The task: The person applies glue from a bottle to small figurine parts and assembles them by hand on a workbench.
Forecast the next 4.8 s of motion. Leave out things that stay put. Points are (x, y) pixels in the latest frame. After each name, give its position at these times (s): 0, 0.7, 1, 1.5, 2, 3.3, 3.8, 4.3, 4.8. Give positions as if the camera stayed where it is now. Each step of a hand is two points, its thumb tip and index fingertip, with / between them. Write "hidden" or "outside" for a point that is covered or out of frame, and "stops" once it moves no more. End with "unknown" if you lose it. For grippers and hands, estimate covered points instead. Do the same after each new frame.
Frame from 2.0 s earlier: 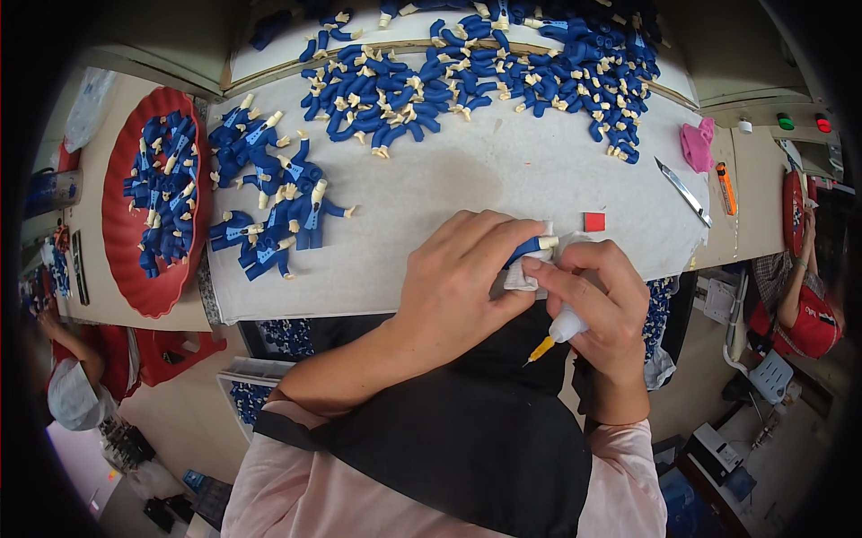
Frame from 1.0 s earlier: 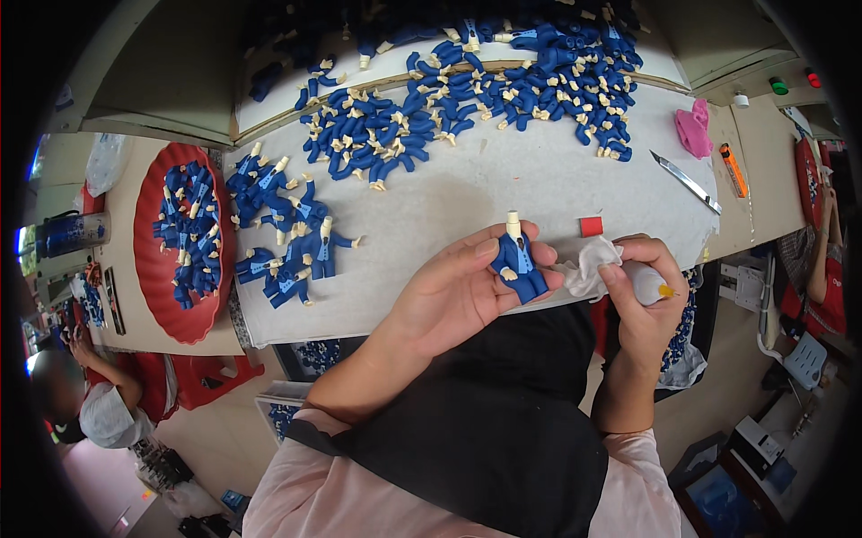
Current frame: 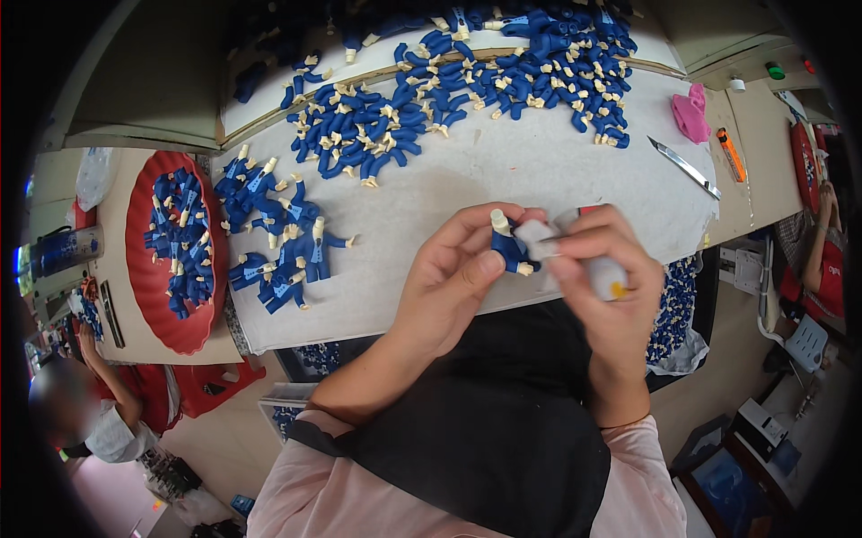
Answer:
blue suited figurine body: (508, 245) (517, 246) (513, 247) (536, 247) (541, 258) (522, 249) (521, 260) (527, 271) (526, 272)
glue bottle with yellow nozzle: (605, 278) (648, 265) (713, 226) (709, 280) (615, 285) (686, 251) (660, 312) (619, 337) (615, 335)
crumpled white tissue: (539, 239) (653, 202) (653, 202) (666, 240) (557, 290) (632, 220) stops
left hand: (502, 258)/(509, 204) (474, 227)/(532, 207) (473, 232)/(528, 211) (502, 231)/(540, 210) (525, 258)/(552, 226) (500, 227)/(539, 209) (503, 246)/(525, 213) (508, 260)/(539, 222) (508, 260)/(540, 225)
right hand: (554, 269)/(560, 254) (621, 258)/(647, 227) (682, 209)/(689, 203) (678, 263)/(687, 250) (567, 279)/(578, 265) (672, 259)/(690, 227) (633, 342)/(684, 290) (571, 367)/(647, 322) (559, 371)/(633, 323)

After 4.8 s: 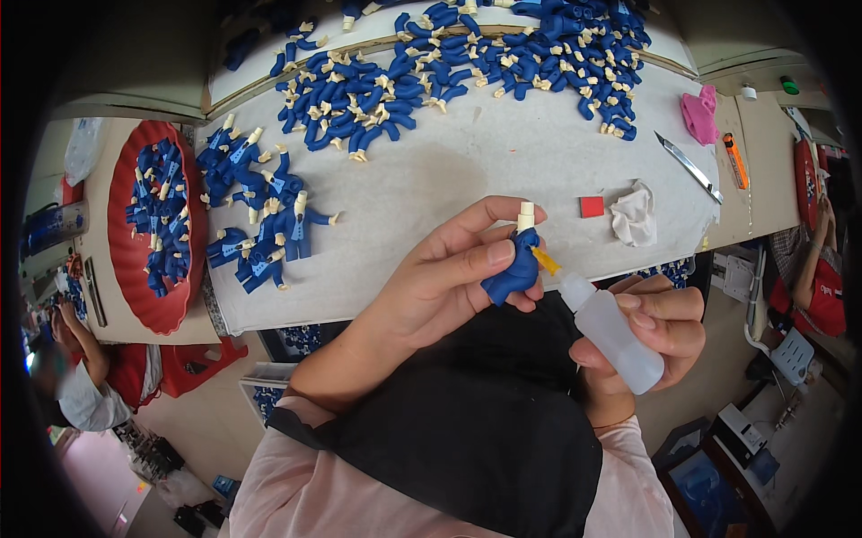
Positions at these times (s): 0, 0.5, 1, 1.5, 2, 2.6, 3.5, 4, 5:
blue suited figurine body: (520, 260) (518, 258) (511, 246) (513, 241) (504, 234) (410, 230) (476, 243) (500, 242) (495, 246)
glue bottle with yellow nozzle: (613, 334) (610, 333) (600, 331) (604, 327) (617, 316) (491, 92) (585, 256) (599, 283) (578, 294)
small blue figurine arm: hidden hidden hidden hidden hidden hidden (537, 222) (543, 244) (523, 243)
left hand: (501, 245)/(537, 211) (504, 243)/(533, 208) (502, 241)/(512, 199) (508, 244)/(513, 200) (500, 237)/(501, 192) (393, 227)/(401, 175) (463, 241)/(476, 187) (492, 248)/(489, 200) (500, 260)/(493, 223)
right hand: (551, 368)/(632, 322) (551, 360)/(629, 322) (541, 351)/(619, 322) (541, 356)/(621, 317) (552, 335)/(639, 299) (454, 111)/(482, 84) (538, 236)/(552, 214) (541, 258)/(555, 233) (524, 270)/(536, 243)

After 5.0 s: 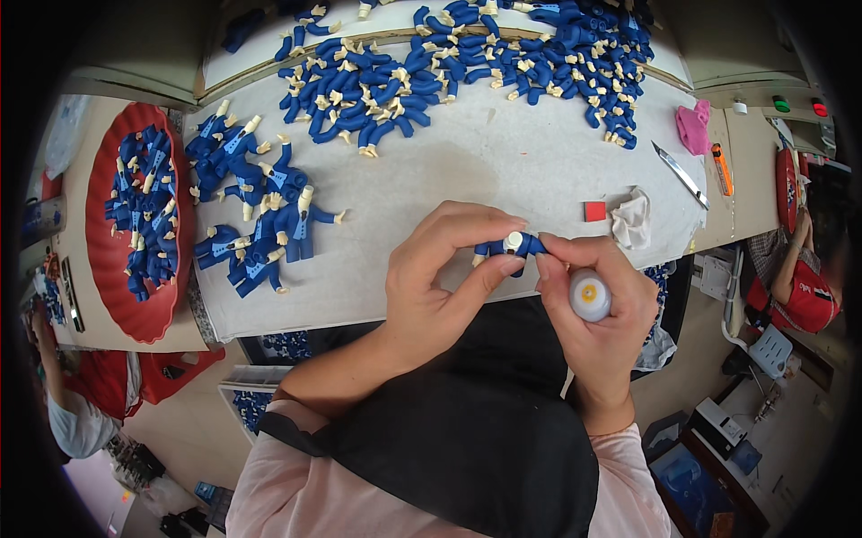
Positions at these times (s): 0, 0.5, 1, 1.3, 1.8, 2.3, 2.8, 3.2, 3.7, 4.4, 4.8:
blue suited figurine body: (512, 249) (512, 245) (522, 247) (526, 245) (521, 232) (518, 231) (511, 231) (506, 238) (513, 234) (525, 240) (520, 246)
glue bottle with yellow nozzle: (590, 296) (589, 287) (575, 296) (580, 288) (582, 262) (604, 263) (629, 264) (637, 266) (615, 279) (576, 286) (557, 322)
small blue figurine arm: (537, 246) (539, 250) (542, 251) (546, 249) (541, 232) (534, 223) (526, 213) (506, 196) (544, 243) (527, 230) (495, 258)
left hand: (514, 263)/(513, 226) (513, 259)/(515, 219) (516, 259)/(526, 218) (517, 260)/(529, 216) (510, 248)/(525, 202) (508, 245)/(523, 202) (497, 221)/(509, 176) (481, 210)/(534, 201) (504, 246)/(500, 195) (507, 237)/(504, 194) (483, 212)/(524, 201)
right hand: (537, 273)/(551, 247) (536, 270)/(553, 248) (542, 265)/(554, 246) (543, 262)/(554, 246) (544, 251)/(553, 236) unknown

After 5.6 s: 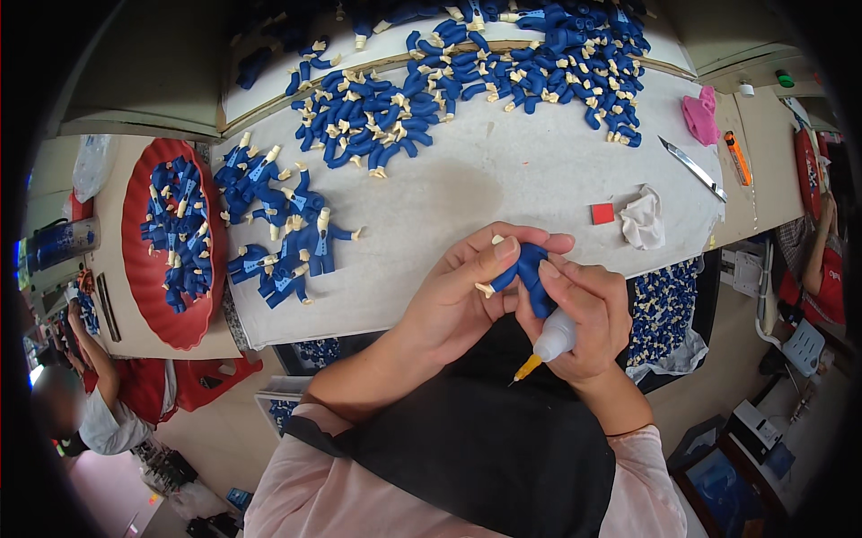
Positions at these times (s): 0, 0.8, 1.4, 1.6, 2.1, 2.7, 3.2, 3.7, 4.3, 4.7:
blue suited figurine body: (529, 270) (522, 275) (539, 252) (538, 257) (536, 259) (520, 259) (513, 250) (468, 231) (374, 217) (330, 208)
glue bottle with yellow nozzle: (555, 335) (538, 342) (566, 307) (563, 312) (558, 315) (576, 285) (593, 282) (576, 254) (601, 253) (612, 254)
small blue figurine arm: (502, 280) (492, 274) (512, 247) (510, 252) (510, 250) (529, 255) (544, 246) (505, 228) hidden hidden
left hand: (503, 238)/(543, 238) (497, 231)/(538, 244) (458, 238)/(492, 175) (483, 249)/(494, 177) (495, 240)/(512, 189) (523, 275)/(517, 229) (517, 264)/(516, 214) (490, 242)/(475, 180) (427, 247)/(416, 217) (377, 228)/(356, 202)
right hand: (528, 289)/(547, 266) (527, 287)/(538, 268) (533, 264)/(558, 244) (529, 266)/(555, 247) (529, 273)/(551, 250) (527, 278)/(539, 244) (543, 258)/(553, 238) (535, 244)/(540, 215) (562, 243)/(569, 217) (570, 246)/(579, 218)

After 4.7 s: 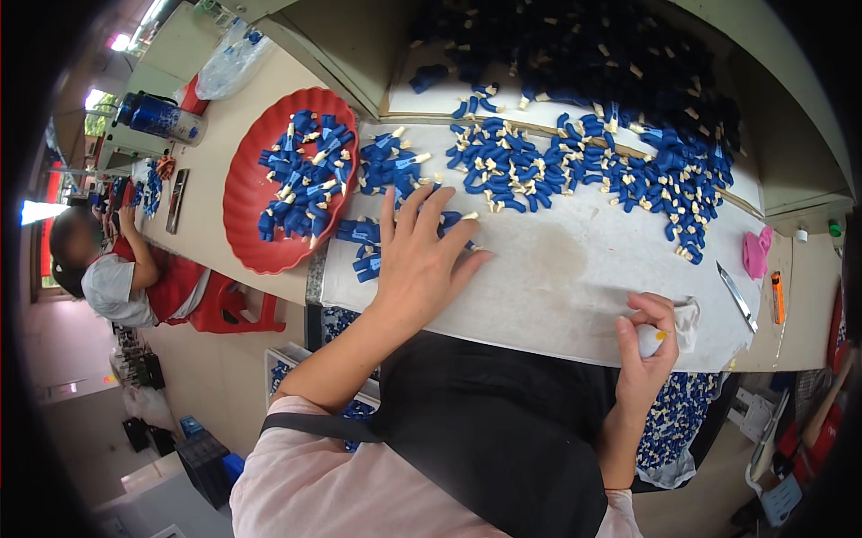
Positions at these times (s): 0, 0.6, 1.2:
glue bottle with yellow nozzle: (648, 339) (666, 320) (656, 325)
left hand: (477, 253)/(470, 227) (555, 97)/(559, 77) (568, 278)/(584, 253)
right hand: (618, 323)/(632, 303) (640, 327)/(668, 290) (643, 335)/(664, 291)

